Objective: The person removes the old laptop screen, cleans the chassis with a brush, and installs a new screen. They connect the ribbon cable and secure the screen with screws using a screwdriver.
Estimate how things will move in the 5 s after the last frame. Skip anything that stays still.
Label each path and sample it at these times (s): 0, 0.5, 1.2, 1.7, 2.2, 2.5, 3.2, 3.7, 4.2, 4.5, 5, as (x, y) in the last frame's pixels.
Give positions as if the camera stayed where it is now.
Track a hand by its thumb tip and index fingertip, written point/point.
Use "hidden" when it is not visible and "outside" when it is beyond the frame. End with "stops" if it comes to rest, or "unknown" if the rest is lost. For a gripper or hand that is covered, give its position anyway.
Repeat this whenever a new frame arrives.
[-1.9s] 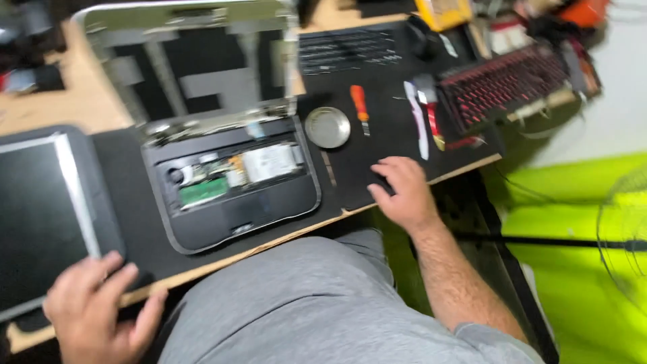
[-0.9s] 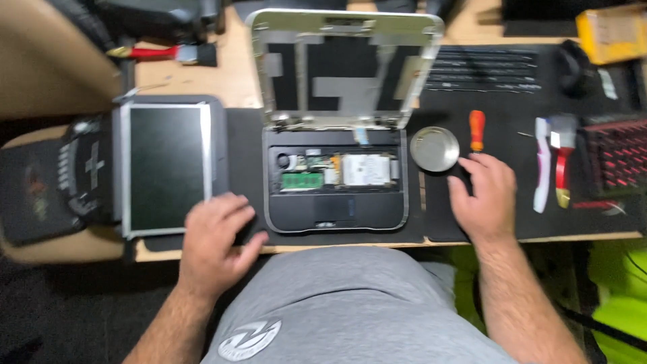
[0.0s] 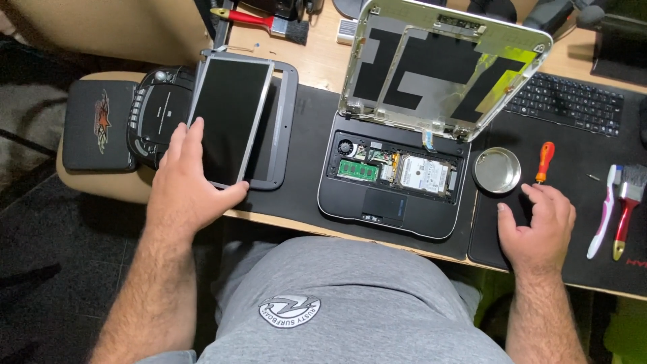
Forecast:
silver-edged LCD panel: (228, 119) (227, 117) (238, 118) (240, 114) (246, 113) (243, 115) (241, 108) stops
dark gray screen bezel: (248, 121) (248, 121) (248, 121) (248, 121) (252, 110) (245, 112) (243, 107) (242, 107) (242, 108) stops
metal plate with rectangular cutout: hidden hidden hidden hidden hidden hidden (222, 173) (224, 179) (225, 186) (232, 186) (232, 180)
left hand: (243, 186)/(199, 121) (235, 181)/(197, 120) (246, 195)/(189, 125) (240, 185)/(195, 125) (236, 192)/(191, 151) (240, 189)/(187, 152) (238, 183)/(202, 151) (239, 176)/(225, 183) (248, 211)/(243, 207) (248, 211)/(218, 190) (244, 203)/(210, 182)
right hand: (505, 206)/(525, 188) (504, 207)/(525, 189) (503, 206)/(523, 186) (356, 225)/(352, 211) (288, 178)/(296, 168) (281, 177)/(293, 169) (281, 173)/(291, 165) stops

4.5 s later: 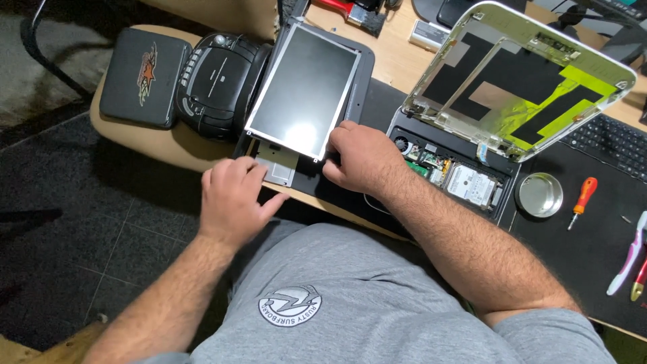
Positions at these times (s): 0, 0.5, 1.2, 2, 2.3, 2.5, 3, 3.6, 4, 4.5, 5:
silver-edged LCD panel: (303, 91) (306, 89) (310, 91) (319, 79) stops
dark gray screen bezel: (312, 91) (316, 90) (322, 90) (332, 78) stops
metal plate with rectangular cutout: (277, 164) (277, 158) (171, 167) (421, 208) (451, 176) (442, 164) stops
left hand: (286, 191)/(262, 165) (283, 184)/(256, 156) (159, 238)/(135, 213) (352, 226)/(382, 189) (393, 179)/(422, 152) (385, 170)/(414, 144) (385, 167)/(414, 144) (391, 166)/(415, 145) (400, 206)/(418, 156) (404, 195)/(411, 145) (412, 183)/(430, 167)
right hand: (326, 162)/(336, 154) (328, 160)/(337, 152) (325, 166)/(332, 156) (473, 234)/(486, 195) (490, 211)/(513, 184) (488, 205)/(507, 189) (482, 202)/(486, 192) (485, 201)/(488, 187) (447, 226)/(486, 184) (441, 231)/(473, 189) (445, 230)/(478, 194)

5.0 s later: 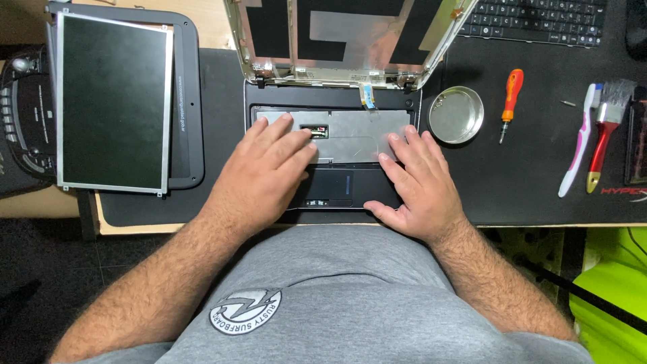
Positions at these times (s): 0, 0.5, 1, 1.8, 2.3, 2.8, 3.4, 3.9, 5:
left hand: (303, 171)/(314, 149) (303, 151)/(310, 141) (294, 145)/(307, 151) (294, 161)/(300, 146) (300, 161)/(305, 148) (311, 194)/(310, 149) (313, 225)/(312, 145) (310, 227)/(319, 146) (322, 210)/(318, 153)
right hand: (362, 204)/(381, 156) (366, 205)/(387, 159) (372, 200)/(393, 161) (389, 186)/(398, 172) (384, 181)/(390, 165) (364, 204)/(375, 156) (355, 219)/(374, 149) (352, 228)/(367, 144) (373, 201)/(394, 181)

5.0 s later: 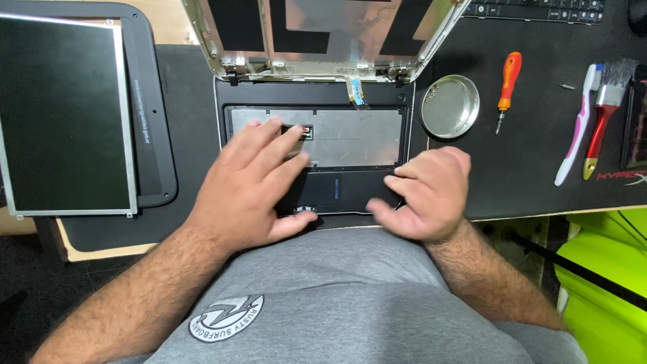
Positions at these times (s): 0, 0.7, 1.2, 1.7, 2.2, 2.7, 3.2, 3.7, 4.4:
open netbook chassis: (315, 80) (315, 80) (315, 80) (315, 80) (315, 80) (315, 80) (315, 80) (315, 80) (292, 101)
metal plate with rectangular cutout: (315, 138) (315, 138) (315, 138) (315, 138) (315, 138) (315, 138) (315, 138) (315, 138) (310, 155)
left hand: (314, 218)/(304, 157) (262, 193)/(238, 175) (256, 193)/(243, 176) (272, 208)/(251, 177) (289, 156)/(289, 157) (302, 140)/(304, 140) (309, 135)/(301, 134) (213, 76)/(180, 34) (162, 92)/(182, 99)
right hand: (368, 207)/(389, 182) (391, 171)/(396, 164) (392, 181)/(402, 172) (386, 192)/(400, 179) (445, 146)/(462, 139) (442, 148)/(455, 141) (440, 145)/(453, 140) (437, 168)/(440, 167) (395, 212)/(408, 197)

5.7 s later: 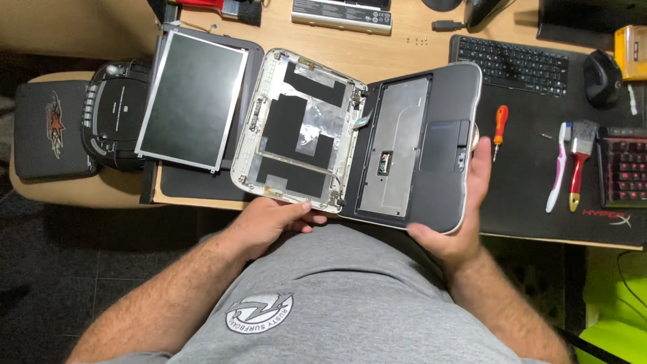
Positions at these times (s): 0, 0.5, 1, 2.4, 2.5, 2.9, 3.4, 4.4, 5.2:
open netbook chassis: (356, 147) (373, 131) (358, 104) (353, 90) stops
metal plate with rectangular cutout: (396, 148) (406, 100) (373, 66) (364, 52) stops
pink and white toothbrush: (559, 168) (559, 168) hidden (587, 160) (578, 156) (540, 170) (558, 170) (545, 160) (545, 160)
red-handled paintbrush: (579, 164) (579, 164) (579, 164) (579, 164) (579, 164) (579, 164) (579, 164) (440, 130) (401, 176)
left hand: (307, 210)/(314, 208) (290, 204)/(282, 152) (300, 197)/(291, 197) (305, 203)/(306, 194) (306, 201)/(305, 192) (308, 198)/(307, 189) (309, 199)/(310, 189) (303, 197)/(303, 188) (304, 197)/(303, 192)
right hand: (411, 235)/(488, 138) (480, 116)/(510, 92) (467, 17)/(473, 4) (572, 172)/(570, 156) (562, 169)/(565, 152) (541, 187)/(543, 181) (567, 178)/(570, 172) (443, 152)/(441, 139) (403, 178)/(396, 181)

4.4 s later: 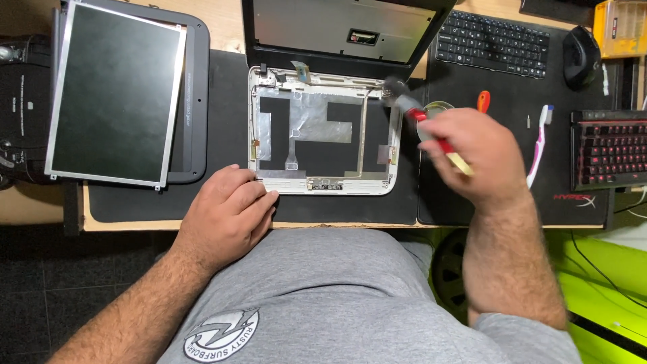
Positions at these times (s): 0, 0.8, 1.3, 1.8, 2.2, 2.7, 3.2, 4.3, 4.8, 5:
red-handled paintbrush: (427, 125) (387, 183) (381, 195) (365, 206) (338, 188) (335, 178) (296, 182) (325, 127) (416, 114) (409, 112)
left hand: (275, 204)/(275, 195) (277, 205)/(275, 198) (277, 205)/(274, 199) (277, 204)/(274, 198) (277, 204)/(271, 201) (274, 204)/(268, 200) (274, 206)/(263, 206) (275, 208)/(270, 203) (273, 208)/(268, 206) (272, 206)/(263, 213)
right hand: (428, 147)/(426, 132) (388, 181)/(379, 183) (382, 191)/(378, 196) (357, 204)/(365, 207) (350, 201)/(350, 197) (336, 196)/(340, 193) (298, 186)/(293, 190) (320, 142)/(317, 135) (407, 123)/(401, 119) (399, 121)/(392, 118)

